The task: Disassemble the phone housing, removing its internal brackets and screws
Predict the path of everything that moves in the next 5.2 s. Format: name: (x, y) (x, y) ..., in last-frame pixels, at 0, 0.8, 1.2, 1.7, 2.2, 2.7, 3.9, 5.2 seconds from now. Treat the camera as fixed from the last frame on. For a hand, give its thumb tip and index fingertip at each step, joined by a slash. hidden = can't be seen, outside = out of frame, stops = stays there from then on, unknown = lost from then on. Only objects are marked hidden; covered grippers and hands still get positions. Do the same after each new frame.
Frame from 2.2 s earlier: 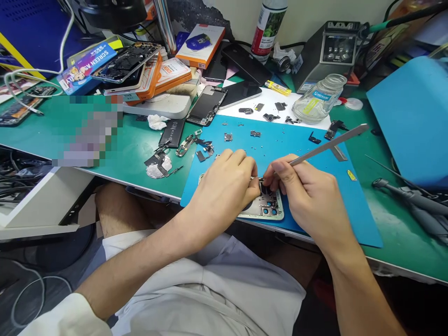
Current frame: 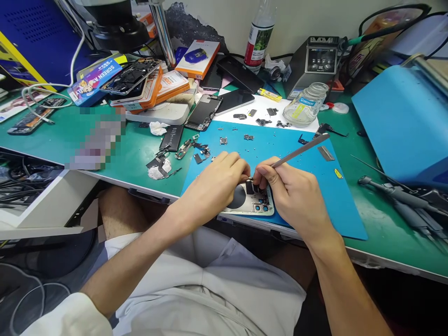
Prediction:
metal tweezers: (290, 157) (294, 160) (419, 189) (395, 191) (413, 191) outside (333, 215) (308, 163)
white phone housing: (238, 197) (237, 197) (246, 198) (248, 200) (248, 200) (248, 200) (248, 200) (247, 194)
left hand: (243, 174)/(245, 179) (243, 176)/(243, 179) (256, 176)/(252, 179) (292, 198)/(284, 206) (320, 173)/(305, 179) (268, 166)/(262, 169) (248, 179)/(244, 190) (239, 170)/(250, 175)
right hand: (260, 164)/(256, 181) (261, 168)/(255, 181) (404, 157)/(414, 137) (384, 183)/(384, 160) (389, 187)/(441, 188) (382, 208)/(359, 202) (260, 192)/(276, 197) (260, 174)/(259, 172)

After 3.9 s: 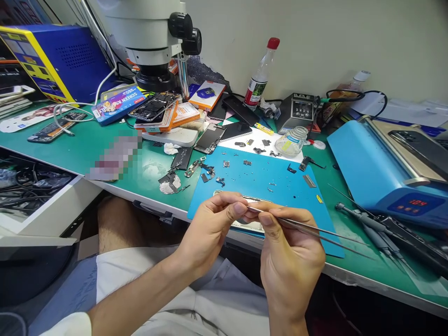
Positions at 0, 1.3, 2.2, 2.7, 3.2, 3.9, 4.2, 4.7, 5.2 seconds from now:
metal tweezers: (308, 230) (293, 190) (292, 190) (296, 189) (291, 187) (303, 198) (306, 193) (304, 192) (308, 192)
left hand: (253, 201)/(248, 209) (239, 191)/(248, 196) (239, 191)/(245, 196) (239, 192)/(245, 197) (240, 191)/(245, 197) (253, 217)/(250, 202) (253, 220)/(252, 203) (248, 210)/(249, 202) (254, 211)/(259, 206)
right hand: (260, 211)/(271, 216) (257, 196)/(256, 194) (256, 195)/(254, 195) (258, 194)/(259, 195) (255, 194)/(256, 193) (264, 196)/(264, 197) (265, 194)/(266, 196) (264, 194)/(266, 196) (267, 193)/(270, 194)

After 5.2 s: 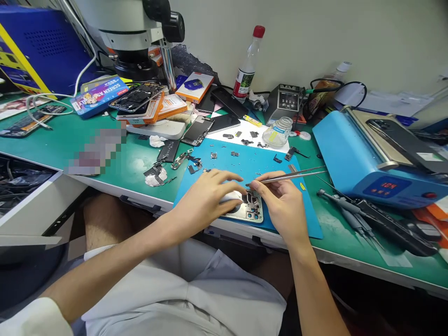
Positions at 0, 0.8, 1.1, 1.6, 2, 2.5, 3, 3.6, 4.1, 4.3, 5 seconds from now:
metal tweezers: (288, 176) (278, 178) (280, 180) (280, 184) (284, 177) (277, 168) (272, 172) (271, 174) (284, 173) (278, 179) (369, 198)
left hand: (239, 198)/(244, 193) (234, 182)/(237, 182) (235, 183)/(236, 183) (234, 180)/(236, 184) (236, 183)/(237, 188) (229, 180)/(235, 184) (224, 180)/(234, 186) (223, 180)/(233, 185) (237, 204)/(235, 191) (235, 202)/(235, 192) (248, 195)/(242, 193)
right hand: (251, 180)/(254, 182) (245, 181)/(247, 179) (245, 183)/(247, 180) (243, 183)/(247, 183) (241, 183)/(246, 181) (246, 182)/(245, 181) (243, 184)/(240, 182) (242, 184)/(238, 182) (249, 181)/(248, 181) (246, 184)/(244, 185) (328, 179)/(324, 180)

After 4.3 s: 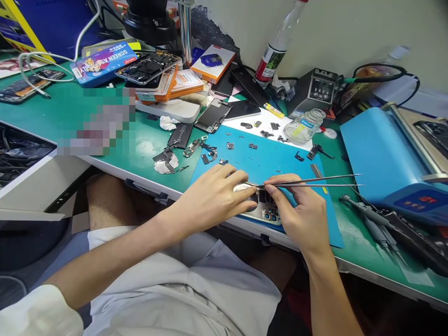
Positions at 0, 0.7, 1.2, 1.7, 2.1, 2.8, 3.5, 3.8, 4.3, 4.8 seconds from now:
metal tweezers: (311, 182) (433, 220) (434, 224) (424, 215) (373, 209) (390, 235) (374, 208) (418, 244) (423, 215) (392, 202)
left hand: (255, 202)/(253, 190) (272, 196)/(262, 192) (291, 193)/(290, 204) (297, 176)/(288, 173) (288, 158)/(273, 165) (298, 172)/(286, 180) (293, 194)/(299, 194) (297, 196)/(305, 199) (286, 195)/(285, 197) (290, 198)/(291, 195)
right hand: (269, 183)/(266, 184) (376, 190)/(369, 190) (388, 196)/(373, 194) (378, 192)/(362, 191) (321, 184)/(316, 183) (310, 198)/(324, 197) (322, 196)/(316, 198) (320, 207)/(344, 215) (311, 193)/(321, 197) (312, 192)/(319, 195)

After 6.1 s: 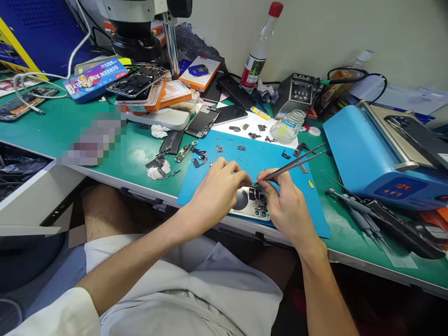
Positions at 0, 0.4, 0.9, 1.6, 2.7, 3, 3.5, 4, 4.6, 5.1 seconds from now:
metal tweezers: (293, 164) (282, 168) (281, 170) (280, 167) (295, 179) (291, 185) (351, 190) (408, 191) (385, 203) (372, 196)
white phone housing: (239, 200) (240, 199) (240, 199) (239, 199) (238, 201) (238, 200) (232, 193) (245, 201) stops
left hand: (240, 180)/(250, 184) (238, 179)/(247, 182) (237, 179)/(246, 183) (240, 178)/(246, 183) (248, 201)/(249, 190) (247, 214)/(246, 191) (234, 190)/(229, 134) (274, 189)/(269, 193) (302, 207)/(293, 218) (240, 162)/(228, 162)
right hand: (262, 180)/(259, 178) (255, 182)/(252, 180) (256, 183)/(251, 181) (255, 183)/(251, 180) (260, 184)/(256, 184) (259, 186)/(255, 188) (322, 196)/(329, 202) (401, 200)/(376, 187) (376, 206)/(368, 194) (350, 205)/(373, 169)

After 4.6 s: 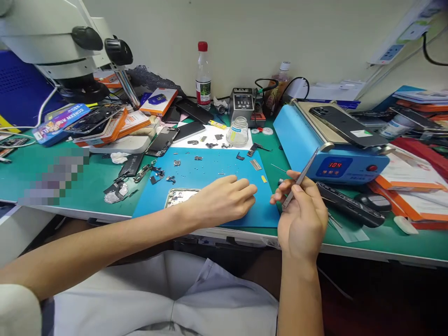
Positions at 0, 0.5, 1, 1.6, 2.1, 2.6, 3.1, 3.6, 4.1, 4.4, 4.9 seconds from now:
metal tweezers: (300, 179) (278, 175) (212, 171) (191, 215) (192, 211) (195, 197) (197, 158) stops
white phone housing: (197, 203) (197, 203) (197, 203) (193, 206) (195, 206) (200, 204) (204, 204) stops
left hand: (247, 198)/(242, 211) (170, 168)/(170, 171) (167, 170)/(161, 174) (168, 173)/(165, 177) (168, 179)/(167, 180) (170, 193)/(173, 191) (177, 185)/(186, 185) (174, 186)/(187, 187) (174, 187)/(187, 186) (173, 188)/(186, 187) (184, 185)/(184, 189)
right hand: (294, 184)/(289, 175) (269, 187)/(272, 153) (200, 172)/(192, 168) (180, 200)/(169, 192) (182, 198)/(168, 191) (177, 195)/(170, 193) (185, 163)/(187, 177) stops

